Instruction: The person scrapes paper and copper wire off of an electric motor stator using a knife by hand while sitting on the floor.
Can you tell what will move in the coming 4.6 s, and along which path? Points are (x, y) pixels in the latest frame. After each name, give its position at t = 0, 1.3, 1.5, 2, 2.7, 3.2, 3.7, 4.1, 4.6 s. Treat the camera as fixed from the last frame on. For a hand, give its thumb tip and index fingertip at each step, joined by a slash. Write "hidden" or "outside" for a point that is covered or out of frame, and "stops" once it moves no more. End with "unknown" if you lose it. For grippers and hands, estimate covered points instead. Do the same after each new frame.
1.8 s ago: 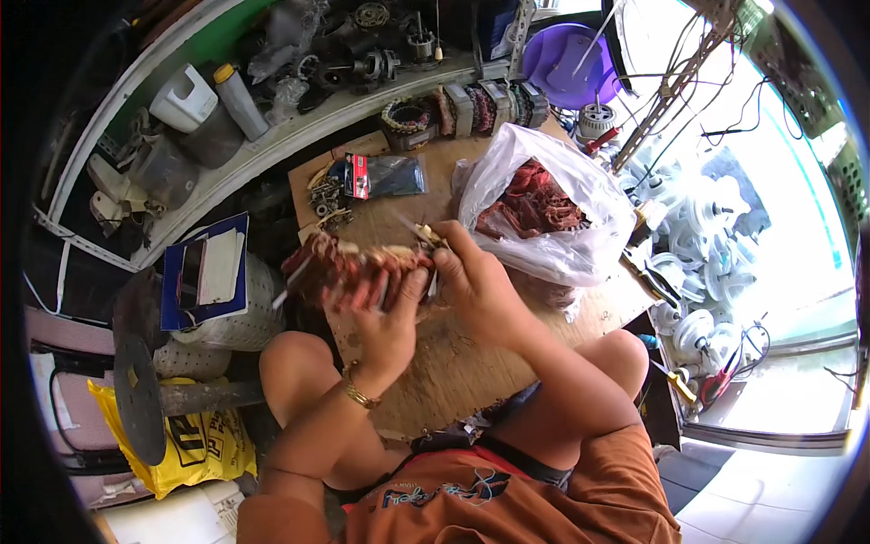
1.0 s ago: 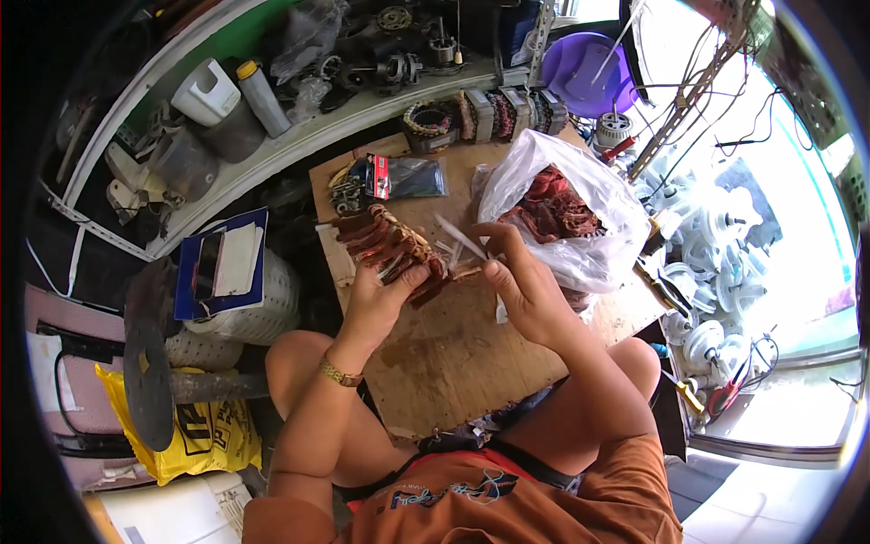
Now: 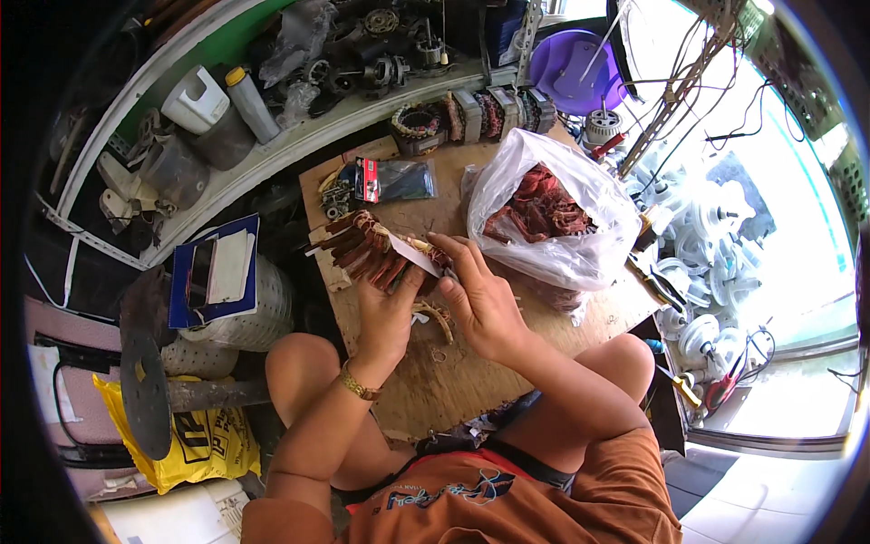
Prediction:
knife with red-brown handle: (440, 271) (475, 259) (494, 244) (481, 262) (452, 276) (448, 272) (447, 271) (449, 254) (453, 295)
large copper stator winding: (381, 250) (384, 244) (389, 245) (425, 259) (416, 258) (416, 264) (415, 266) (423, 278) (413, 269)
left hand: (420, 264)/(412, 244) (421, 256)/(422, 236) (430, 265)/(429, 239) (423, 271)/(432, 251) (421, 277)/(425, 251) (427, 286)/(427, 264) (430, 288)/(425, 261) (387, 256)/(423, 251) (373, 245)/(411, 244)
right hand: (443, 282)/(441, 239) (443, 273)/(463, 274) (454, 267)/(471, 252) (452, 287)/(464, 254) (450, 291)/(450, 237) (444, 291)/(442, 245) (443, 285)/(442, 253) (455, 268)/(448, 251) (448, 311)/(446, 257)

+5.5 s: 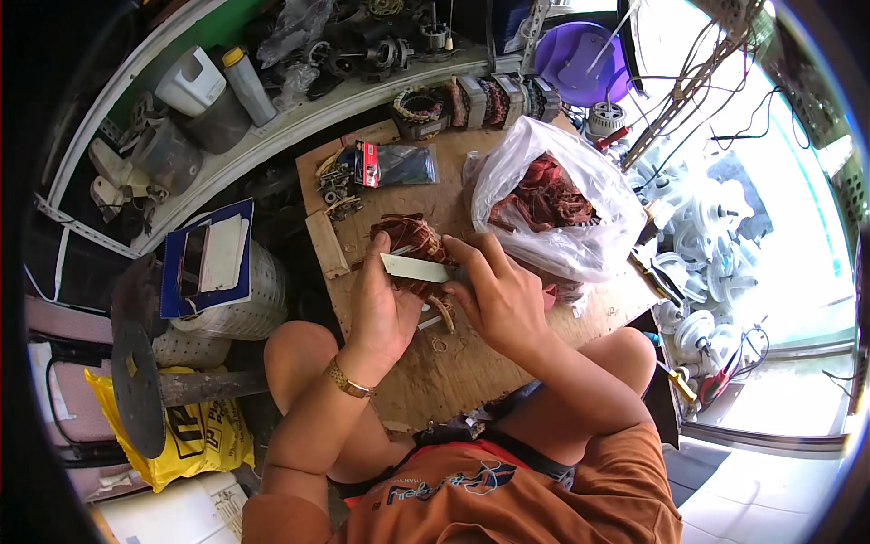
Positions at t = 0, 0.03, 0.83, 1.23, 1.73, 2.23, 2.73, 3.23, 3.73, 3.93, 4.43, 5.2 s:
knife with red-brown handle: (453, 273) (452, 274) (451, 259) (454, 270) (448, 270) (444, 269) (454, 282) (444, 272) (449, 256) (449, 260) (438, 280) (439, 273)
left hand: (375, 236)/(410, 226) (374, 237)/(408, 226) (389, 250)/(412, 232) (389, 254)/(414, 237) (391, 264)/(398, 239) (379, 259)/(381, 237) (383, 260)/(386, 233) (392, 261)/(391, 240) (395, 258)/(402, 233) (389, 251)/(413, 232) (380, 258)/(396, 238) (407, 276)/(405, 256)
right hand: (446, 289)/(451, 242) (446, 289)/(451, 243) (445, 276)/(451, 244) (446, 284)/(451, 252) (441, 284)/(448, 254) (439, 280)/(448, 253) (446, 294)/(451, 253) (438, 288)/(445, 257) (446, 261)/(453, 243) (452, 268)/(449, 248) (437, 286)/(441, 245) (435, 288)/(444, 270)

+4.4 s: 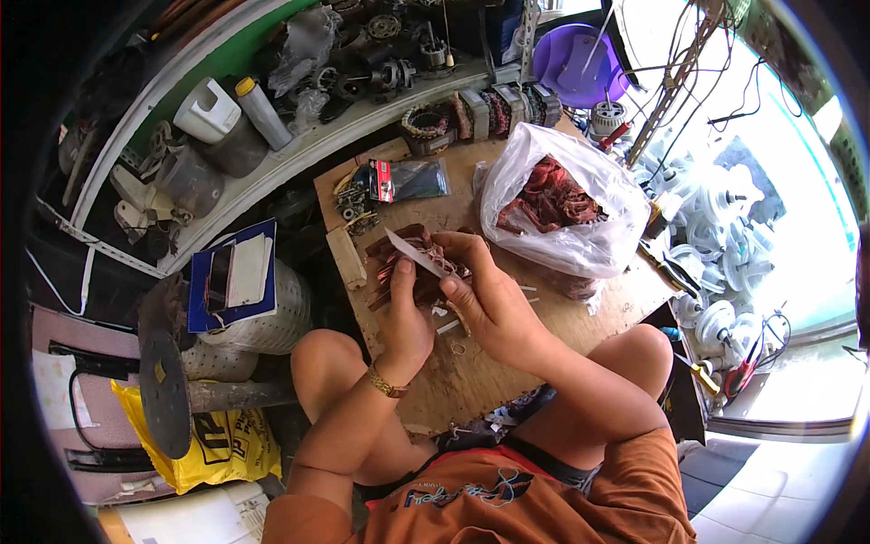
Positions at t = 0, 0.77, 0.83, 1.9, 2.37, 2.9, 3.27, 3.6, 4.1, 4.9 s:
knife with red-brown handle: (446, 276) (446, 269) (446, 273) (463, 267) (469, 259) (486, 265) (496, 271) (492, 262) (498, 267) (561, 202)
large copper stator winding: (416, 264) (424, 267) (420, 267) (430, 277) (440, 271) (456, 292) (453, 294) (446, 289) (455, 291) (451, 302)
left hand: (393, 260)/(408, 242) (417, 274)/(415, 256) (406, 265)/(403, 246) (408, 252)/(424, 241) (426, 269)/(432, 243) (425, 258)/(448, 256) (436, 269)/(453, 264) (422, 273)/(429, 267) (439, 282)/(440, 270) (452, 293)/(450, 267)
right hand: (445, 281)/(447, 244) (443, 282)/(451, 266) (444, 283)/(454, 267) (449, 281)/(452, 245) (459, 279)/(455, 247) (458, 284)/(453, 260) (465, 282)/(459, 265) (464, 269)/(462, 254) (468, 270)/(464, 261) (533, 219)/(533, 209)

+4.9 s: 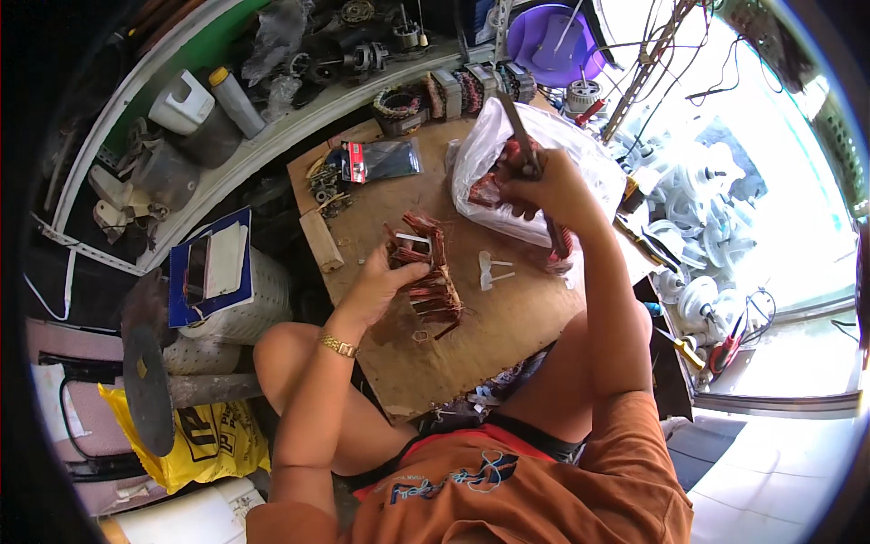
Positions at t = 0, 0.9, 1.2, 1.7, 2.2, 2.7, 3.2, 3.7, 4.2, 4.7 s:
knife with red-brown handle: (536, 173) (509, 206) (479, 237) (479, 213) (478, 225) (449, 235) (459, 207) (429, 233) (425, 233) (418, 239)
large copper stator winding: (424, 272) (471, 226) (455, 274) stops
small copper wire bundle: hidden (388, 224) (381, 216) (418, 219) (403, 215) (402, 218) (390, 222) (388, 220) (385, 217) (372, 213)
left hand: (427, 267)/(424, 241) (362, 212)/(380, 220) (346, 206)/(363, 213) (416, 230)/(411, 227) (418, 230)/(398, 234) (419, 238)/(412, 231) (405, 233)/(394, 229) (406, 235)/(398, 231) (400, 233)/(383, 236) (389, 225)/(378, 210)
right hand: (508, 190)/(507, 180) (470, 228)/(483, 224) (456, 255)/(463, 237) (449, 224)/(455, 220) (452, 230)/(457, 208) (439, 248)/(443, 224) (447, 220)/(460, 193) (422, 245)/(430, 204) (416, 245)/(421, 205) (418, 248)/(426, 190)

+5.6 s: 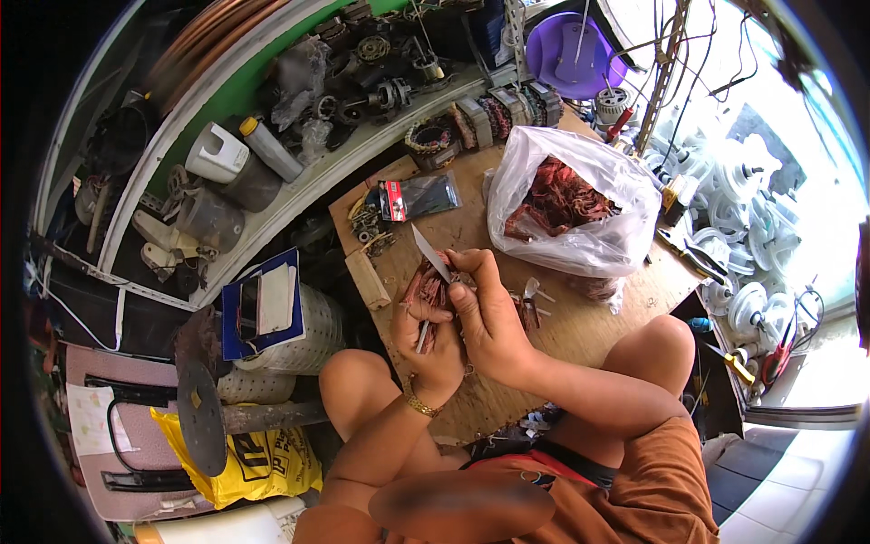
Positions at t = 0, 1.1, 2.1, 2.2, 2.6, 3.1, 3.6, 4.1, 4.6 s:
knife with red-brown handle: (450, 277) (488, 262) (624, 173) (639, 183) (554, 206) (626, 175) (626, 181) (552, 222) (533, 236)
small copper wire bundle: (431, 288) (404, 262) (473, 238) (511, 217) (534, 219) (566, 177) (569, 177) (489, 258) (471, 255)
left hand: (445, 298)/(436, 313) (426, 271)/(408, 286) (470, 241)/(475, 227) (501, 221)/(512, 209) (534, 226)/(533, 214) (565, 200)/(564, 185) (556, 172)/(564, 160) (492, 242)/(505, 253) (472, 253)/(487, 256)
right hand: (450, 288)/(453, 265) (454, 279)/(469, 256) (586, 183)/(586, 170) (600, 183)/(603, 172) (539, 222)/(543, 199) (601, 165)/(595, 160) (601, 165)/(589, 165) (519, 225)/(515, 224) (501, 245)/(514, 260)

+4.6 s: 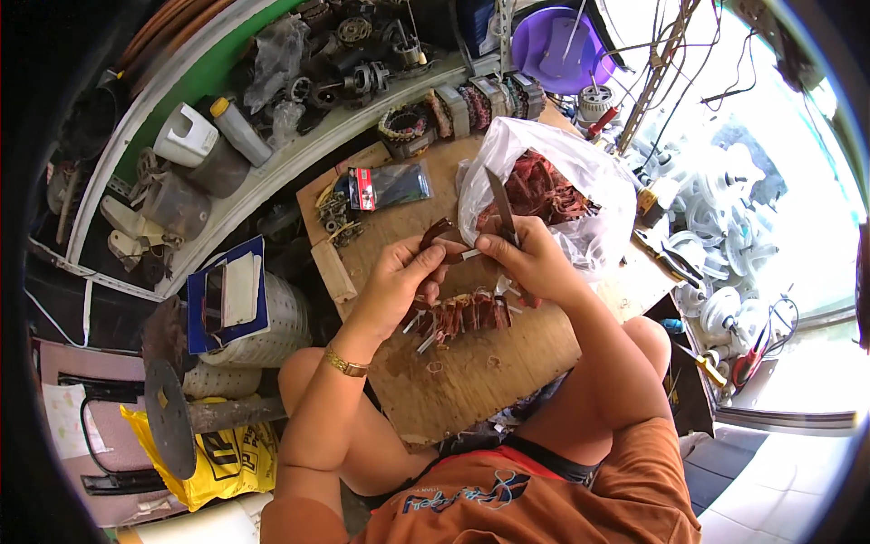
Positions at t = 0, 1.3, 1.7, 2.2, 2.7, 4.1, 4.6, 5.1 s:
knife with red-brown handle: (510, 234) (610, 186) (630, 222) hidden hidden (484, 266) (489, 288) (477, 293)
large copper stator winding: (462, 316) (462, 316) (462, 316) (462, 316) (462, 316) (426, 275) (400, 289) (401, 291)
small copper wire bundle: (443, 252) (456, 188) hidden hidden hidden hidden hidden hidden
left hand: (444, 249)/(460, 252) (456, 193)/(454, 185) (478, 198)/(454, 164) (469, 162)/(456, 133) (511, 219)/(519, 198) (369, 280)/(390, 278) (358, 272)/(370, 257) (363, 275)/(377, 264)
right hand: (475, 242)/(488, 258) (558, 187)/(567, 168) (610, 202)/(631, 175) (605, 189)/(625, 152) (576, 226)/(590, 186) (448, 288)/(449, 266) (449, 307)/(445, 300) (440, 301)/(435, 294)

